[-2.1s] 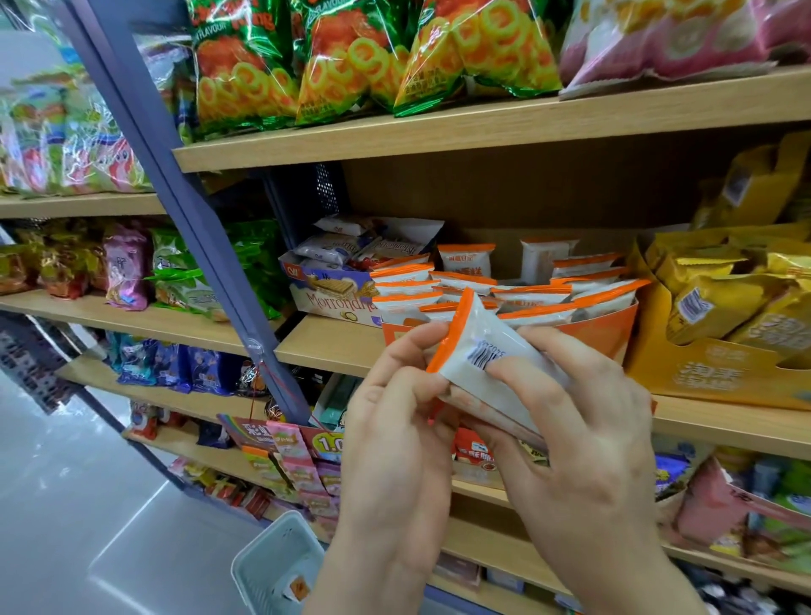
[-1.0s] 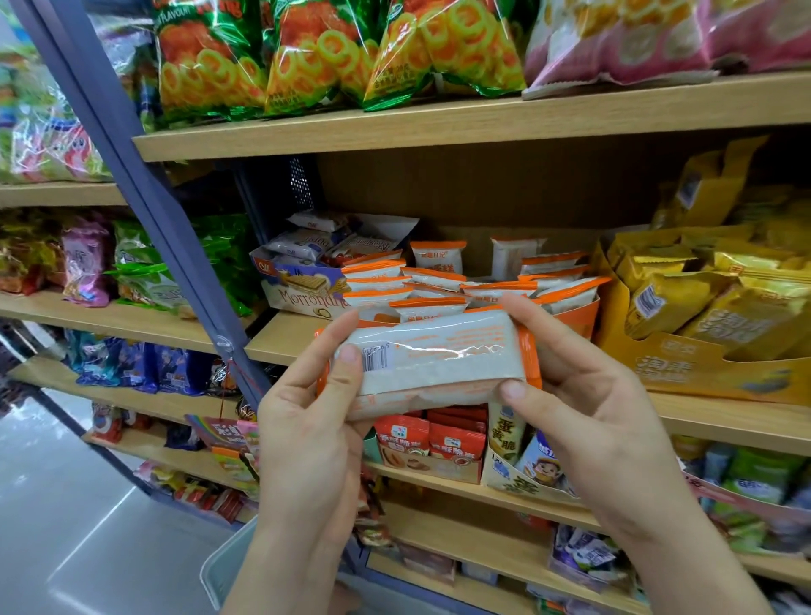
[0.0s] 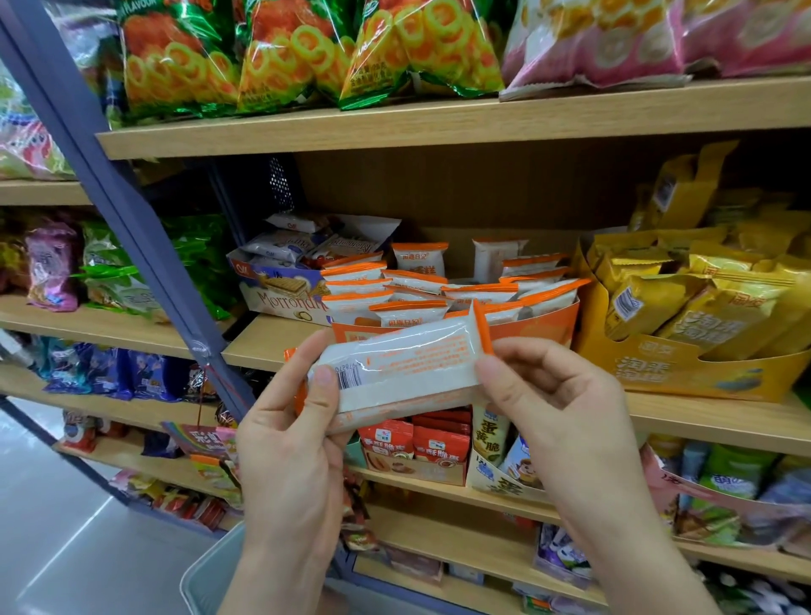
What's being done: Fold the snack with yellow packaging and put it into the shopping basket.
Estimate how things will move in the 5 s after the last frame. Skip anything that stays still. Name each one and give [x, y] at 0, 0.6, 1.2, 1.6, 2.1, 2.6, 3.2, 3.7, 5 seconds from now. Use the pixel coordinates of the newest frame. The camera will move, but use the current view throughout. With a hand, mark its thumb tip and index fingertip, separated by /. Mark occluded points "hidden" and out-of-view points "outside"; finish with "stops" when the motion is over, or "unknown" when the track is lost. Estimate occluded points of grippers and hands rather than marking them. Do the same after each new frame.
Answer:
white and orange cake packet: [395, 369] [404, 378] [470, 453] [464, 430] [469, 444] [467, 433] [569, 307] [486, 254] hidden
orange display box of cake packets: [450, 313] [450, 313] [450, 313] [450, 313] [450, 313] [450, 313] [450, 313] [453, 332] [434, 330]
left hand: [327, 367]/[327, 328] [504, 436]/[498, 366] [427, 382]/[444, 363] [460, 405]/[456, 390] [469, 398]/[481, 382] [387, 327]/[413, 354] [414, 246]/[440, 236] [438, 318]/[440, 314] [487, 332]/[470, 286]
right hand: [495, 364]/[479, 346] [483, 373]/[484, 379] [484, 394]/[476, 358] [459, 416]/[448, 369] [449, 434]/[433, 409] [496, 429]/[442, 382] [661, 301]/[655, 268] [516, 234]/[505, 199] [490, 257]/[497, 242]

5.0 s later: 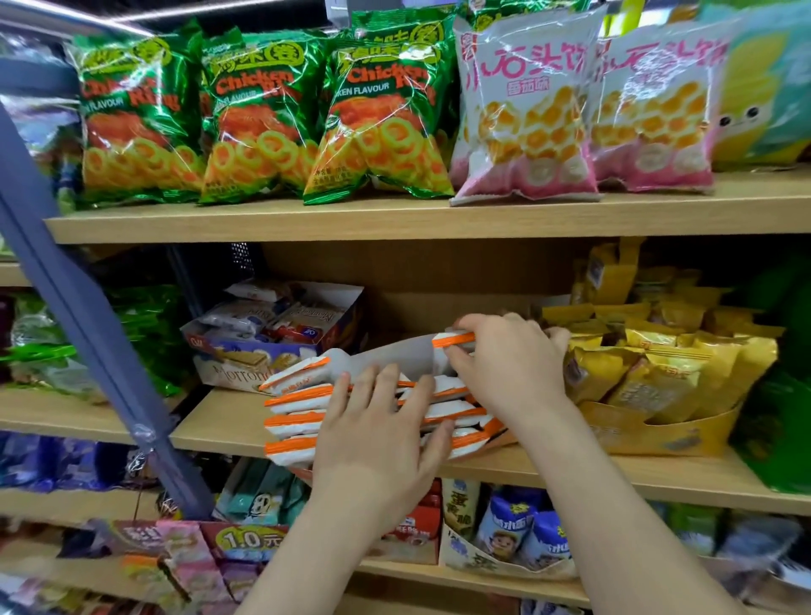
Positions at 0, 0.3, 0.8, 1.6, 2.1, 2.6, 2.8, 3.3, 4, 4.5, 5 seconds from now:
white and orange cake packet: [452, 351] [482, 319] [566, 387] [496, 465] [491, 494] [396, 604] outside outside outside [533, 577] [512, 566]
orange display box of cake packets: [399, 412] [411, 408] stops
left hand: [450, 413]/[432, 362] [447, 392]/[429, 357] [433, 334]/[429, 321] [502, 485]/[505, 437] [473, 438]/[471, 411] [356, 468]/[367, 463] [307, 515]/[311, 511] [295, 560]/[303, 551] [454, 523]/[466, 525] [460, 522]/[471, 510] [367, 503]/[391, 492]
right hand: [450, 334]/[456, 318] [502, 331]/[504, 300] [583, 469]/[590, 428] [510, 444]/[505, 422] [490, 472]/[482, 421] [406, 490]/[408, 488] [358, 529]/[368, 532] [341, 608]/[348, 559] outside/[544, 583] [583, 568]/[536, 523] [625, 594]/[591, 543]

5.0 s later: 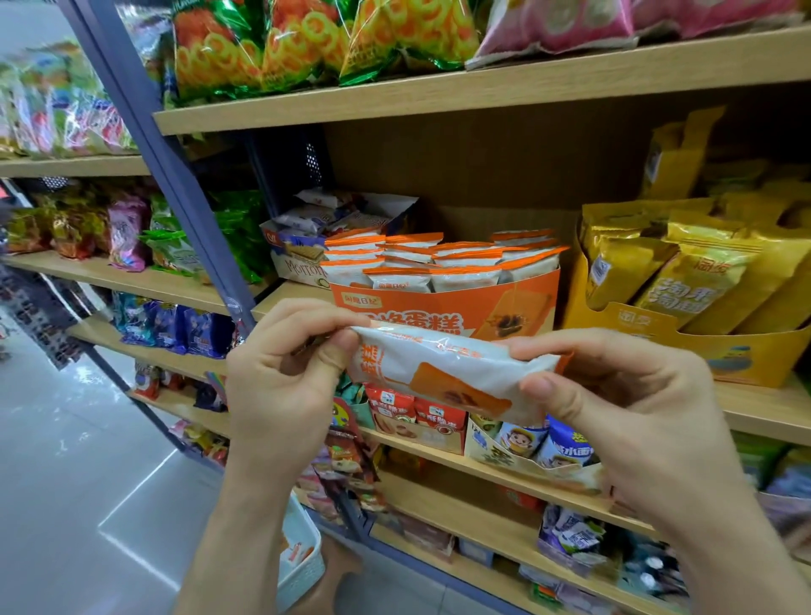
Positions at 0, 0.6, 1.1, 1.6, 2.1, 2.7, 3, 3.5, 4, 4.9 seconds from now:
white and orange cake packet: [450, 373] [448, 356] [473, 367] [472, 370] [509, 423] [504, 387] [496, 381] [476, 362] [475, 359] [500, 346]
left hand: [353, 326]/[366, 313] [381, 325]/[391, 314] [461, 348]/[470, 319] [476, 337]/[477, 322] [484, 373]/[494, 343] [472, 359]/[468, 327] [453, 337]/[455, 321] [457, 336]/[462, 309] [468, 342]/[483, 318] [415, 341]/[421, 330]
right hand: [526, 388]/[511, 352] [492, 365]/[490, 337] [493, 364]/[507, 355] [479, 372]/[491, 363] [504, 356]/[500, 343] [538, 338]/[514, 320] [512, 364]/[486, 296] [494, 365]/[472, 299] [492, 376]/[479, 325] [546, 360]/[524, 307]

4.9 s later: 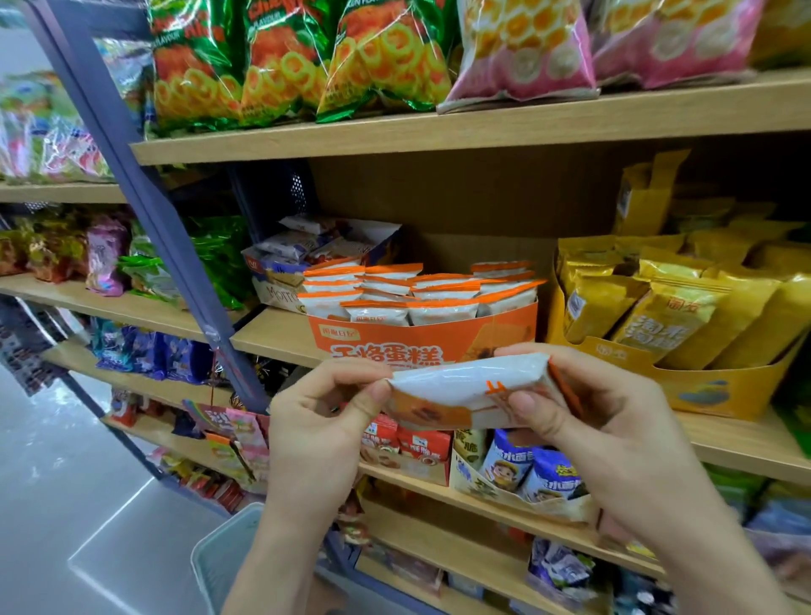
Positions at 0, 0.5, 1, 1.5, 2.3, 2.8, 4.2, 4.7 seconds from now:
white and orange cake packet: [471, 392] [475, 411] [461, 435] [459, 409] [438, 223] [415, 274] hidden hidden
white and orange cake packet: hidden hidden hidden hidden hidden hidden [481, 294] [521, 268]
orange display box of cake packets: [422, 334] [422, 334] [422, 334] [422, 334] [412, 326] [376, 326] [404, 327] [409, 330]
left hand: [387, 383]/[393, 371] [434, 391]/[449, 378] [444, 387]/[452, 368] [436, 343]/[453, 360] [431, 324]/[432, 308] [426, 337]/[430, 319] [462, 292]/[468, 269] [460, 280]/[470, 261]
right hand: [515, 410]/[492, 355] [498, 403]/[470, 365] [471, 406]/[449, 365] [515, 360]/[495, 347] [498, 195]/[484, 165] [424, 240]/[415, 240] [487, 314]/[472, 297] [595, 238]/[576, 226]

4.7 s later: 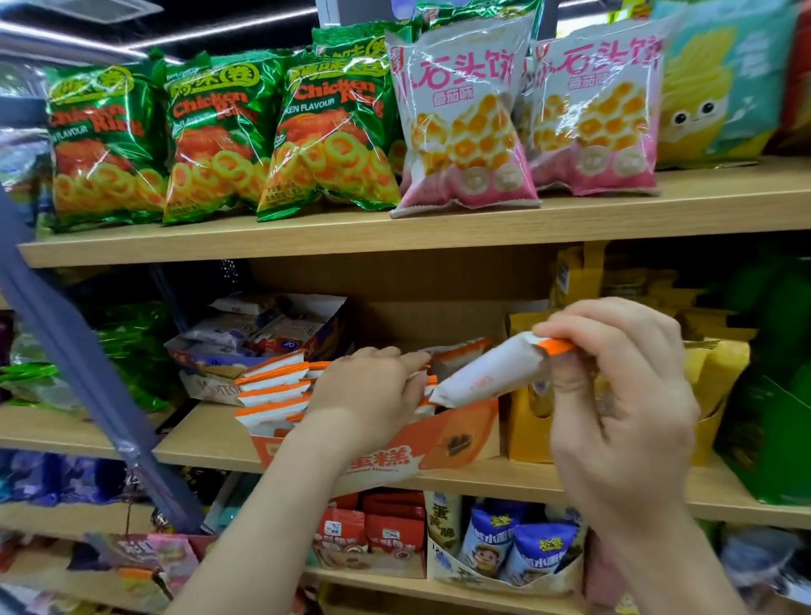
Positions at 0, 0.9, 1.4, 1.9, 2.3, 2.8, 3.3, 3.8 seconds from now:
white and orange cake packet: [497, 370] [526, 547] [515, 579] [522, 579] [536, 560] [521, 542] [512, 514] [496, 495]
orange display box of cake packets: [378, 431] [421, 469] stops
left hand: [423, 366]/[429, 342] [542, 520]/[510, 457] [468, 487]/[482, 465] [480, 513]/[498, 490] [494, 501]/[494, 470] [529, 495]/[520, 462] [483, 469]/[487, 448] [430, 469]/[432, 461]
right hand: [564, 340]/[543, 326] [566, 453]/[524, 440] [561, 508]/[516, 476] [562, 491]/[536, 462] [544, 525]/[542, 472] [528, 518]/[508, 480] [536, 496]/[489, 442] [547, 493]/[514, 456]

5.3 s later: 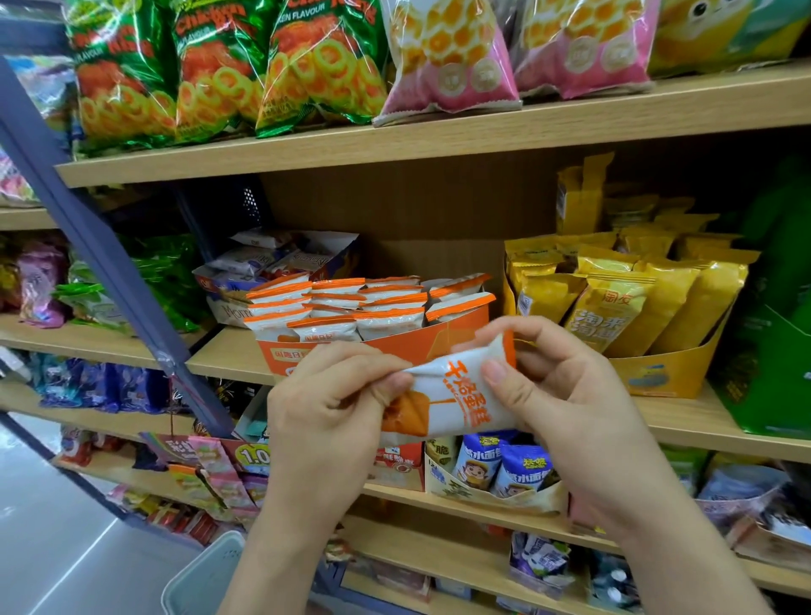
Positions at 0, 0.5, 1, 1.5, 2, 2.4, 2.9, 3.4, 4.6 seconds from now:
white and orange cake packet: [444, 393] [429, 392] [432, 395] [409, 404] [420, 432] [399, 392] [443, 355] [517, 295] [472, 274]
left hand: [400, 363]/[407, 360] [419, 374]/[418, 359] [423, 360]/[425, 347] [375, 354]/[391, 351] [416, 383]/[413, 357] [318, 343]/[336, 339] [360, 330]/[365, 341] [382, 355]/[389, 311] [367, 375]/[403, 342]
right hand: [486, 370]/[472, 339] [453, 373]/[446, 334] [443, 375]/[430, 351] [433, 377]/[451, 343] [417, 377]/[415, 359] [445, 408]/[407, 353] [510, 315]/[487, 262] [522, 295]/[526, 255] [510, 242]/[482, 223]

